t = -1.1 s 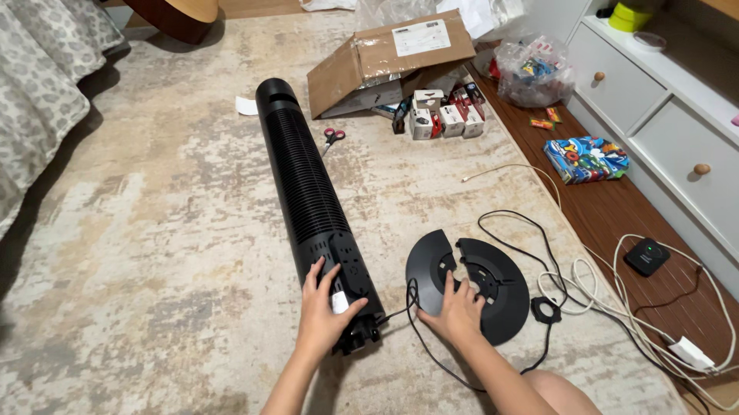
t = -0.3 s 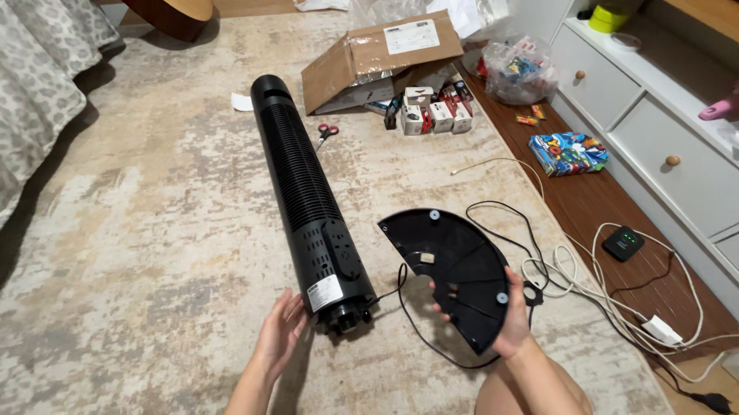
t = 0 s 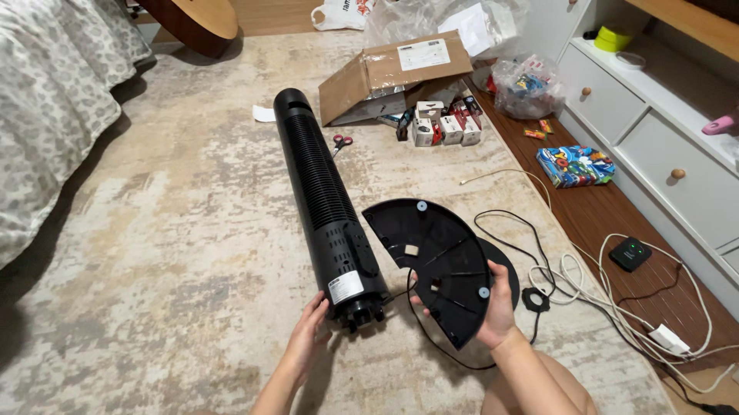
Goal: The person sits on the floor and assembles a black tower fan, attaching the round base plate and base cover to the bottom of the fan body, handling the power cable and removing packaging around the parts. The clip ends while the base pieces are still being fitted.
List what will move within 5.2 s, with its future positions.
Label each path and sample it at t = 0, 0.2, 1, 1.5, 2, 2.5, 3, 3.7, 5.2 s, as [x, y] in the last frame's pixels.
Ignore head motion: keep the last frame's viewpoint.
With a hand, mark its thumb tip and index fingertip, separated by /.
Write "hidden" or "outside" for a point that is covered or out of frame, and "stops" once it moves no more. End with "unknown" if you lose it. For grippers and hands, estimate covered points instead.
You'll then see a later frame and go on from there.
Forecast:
black semicircular base half: [439, 261] [436, 258] [409, 269] [389, 311] [306, 270] [259, 265] [310, 275] [371, 370] [256, 355]
black semicircular base half: [499, 267] [499, 267] [499, 267] [499, 267] [487, 281] [491, 279] [491, 279] [491, 279] [486, 284]
black power cord: [439, 348] [439, 348] [439, 348] [439, 348] [439, 348] [481, 367] [437, 348] [454, 359] [454, 359]
left hand: [322, 304]/[321, 293] [326, 302]/[327, 290] [313, 282]/[339, 285] [328, 303]/[332, 290] [273, 310]/[277, 301] [276, 319]/[276, 302] [296, 325]/[284, 294] [324, 360]/[314, 368] [202, 324]/[226, 322]
right hand: [490, 257]/[428, 256] [484, 249]/[425, 252] [464, 262]/[408, 266] [438, 288]/[397, 306] [486, 282]/[502, 267] [373, 319]/[368, 305] [393, 307]/[407, 306] [402, 310]/[386, 313] [479, 284]/[517, 265]

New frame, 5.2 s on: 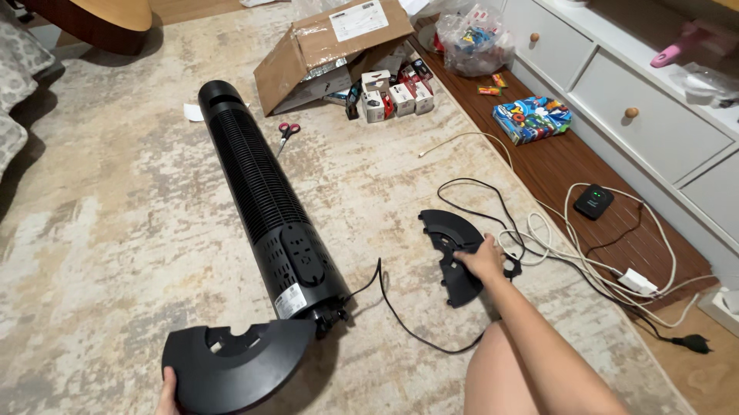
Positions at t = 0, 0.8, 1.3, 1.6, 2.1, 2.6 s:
black semicircular base half: [234, 369] [226, 347] [218, 330] [221, 331] [229, 324] [231, 341]
black semicircular base half: [457, 254] [445, 263] [417, 264] [456, 301] [402, 267] [378, 324]
left hand: [167, 351]/[195, 341] [158, 365]/[179, 350] [153, 354]/[170, 345] [153, 359]/[168, 350] [157, 351]/[176, 339] [148, 348]/[182, 329]
right hand: [453, 252]/[487, 227] [461, 246]/[452, 228] [437, 296]/[411, 267] [437, 284]/[434, 266] [422, 278]/[430, 263] [429, 311]/[427, 313]

